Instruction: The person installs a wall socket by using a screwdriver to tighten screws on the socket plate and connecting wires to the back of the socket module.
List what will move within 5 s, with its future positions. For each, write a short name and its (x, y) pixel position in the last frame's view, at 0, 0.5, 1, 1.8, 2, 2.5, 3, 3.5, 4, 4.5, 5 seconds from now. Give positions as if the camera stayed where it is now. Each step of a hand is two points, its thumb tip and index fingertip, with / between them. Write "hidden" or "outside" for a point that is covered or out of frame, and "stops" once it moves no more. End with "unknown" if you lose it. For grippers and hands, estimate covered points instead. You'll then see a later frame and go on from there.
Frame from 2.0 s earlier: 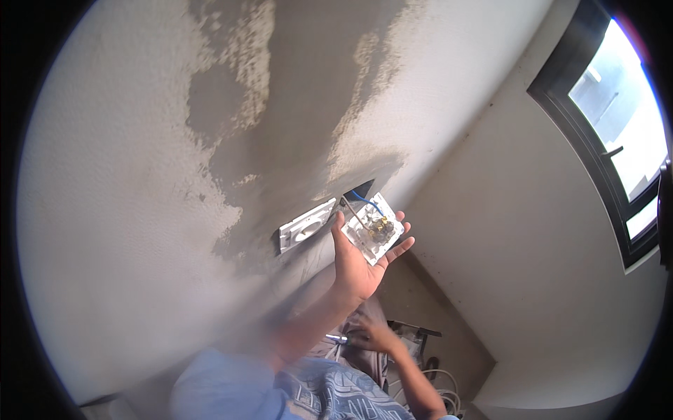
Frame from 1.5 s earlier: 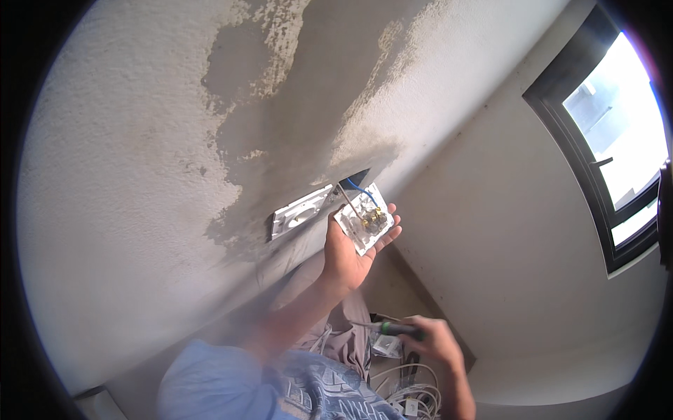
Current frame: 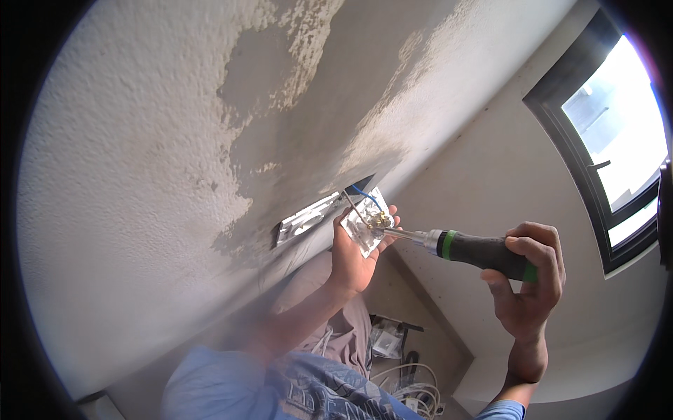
white wired socket module: (367, 222) (368, 222) (366, 221) (371, 218) (371, 218) (371, 220) (370, 221) (369, 221) (369, 222) (373, 225) (387, 226)
green and black screwdriver: (465, 248) (464, 247) (457, 251) (458, 254) (459, 256) (458, 251) (454, 246) (461, 245) (471, 248) (474, 312) (378, 411)
left hand: (345, 209)/(377, 200) (345, 209)/(377, 201) (346, 209)/(376, 202) (365, 211)/(378, 197) (365, 211)/(377, 197) (360, 210)/(379, 197) (360, 208)/(379, 197) (357, 208)/(376, 195) (351, 207)/(370, 193) (332, 212)/(352, 198) (331, 197)/(352, 181)
right hand: (474, 272)/(508, 234) (494, 269)/(511, 209) (485, 277)/(506, 214) (481, 280)/(505, 221) (480, 284)/(501, 225) (488, 279)/(485, 226) (491, 269)/(469, 237) (476, 285)/(472, 219) (470, 277)/(471, 235) (477, 338)/(487, 321) (376, 407)/(378, 413)

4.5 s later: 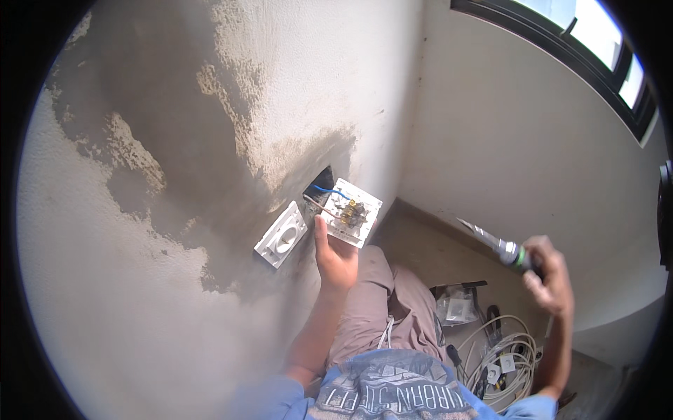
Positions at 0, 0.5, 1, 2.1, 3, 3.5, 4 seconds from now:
green and black screwdriver: (508, 251) (477, 377) hidden hidden hidden hidden hidden
left hand: (313, 218)/(332, 194) (298, 208)/(314, 182) (292, 207)/(306, 187) (342, 260)/(343, 246) (325, 311)/(326, 305) (340, 253)/(323, 224) (322, 230)/(322, 208)
right hand: (524, 277)/(529, 254) (473, 375)/(478, 379) (473, 291)/(482, 280) (364, 245)/(395, 200) (377, 222)/(340, 226) (362, 199)/(328, 203) (368, 192)/(337, 186)

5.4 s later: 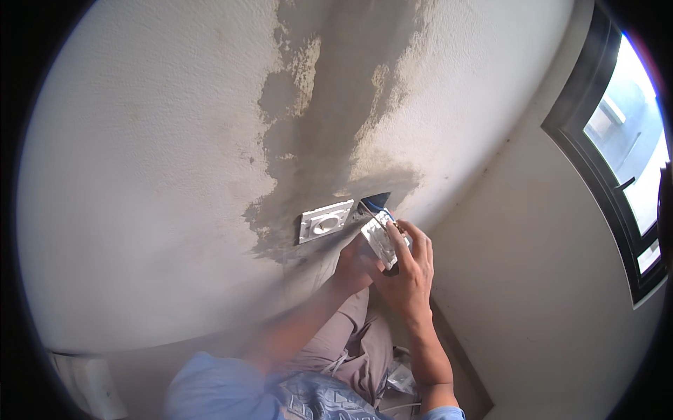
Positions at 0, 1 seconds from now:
left hand: (361, 226)/(385, 213) (378, 244)/(372, 222)
right hand: (376, 260)/(395, 222) (404, 236)/(393, 221)

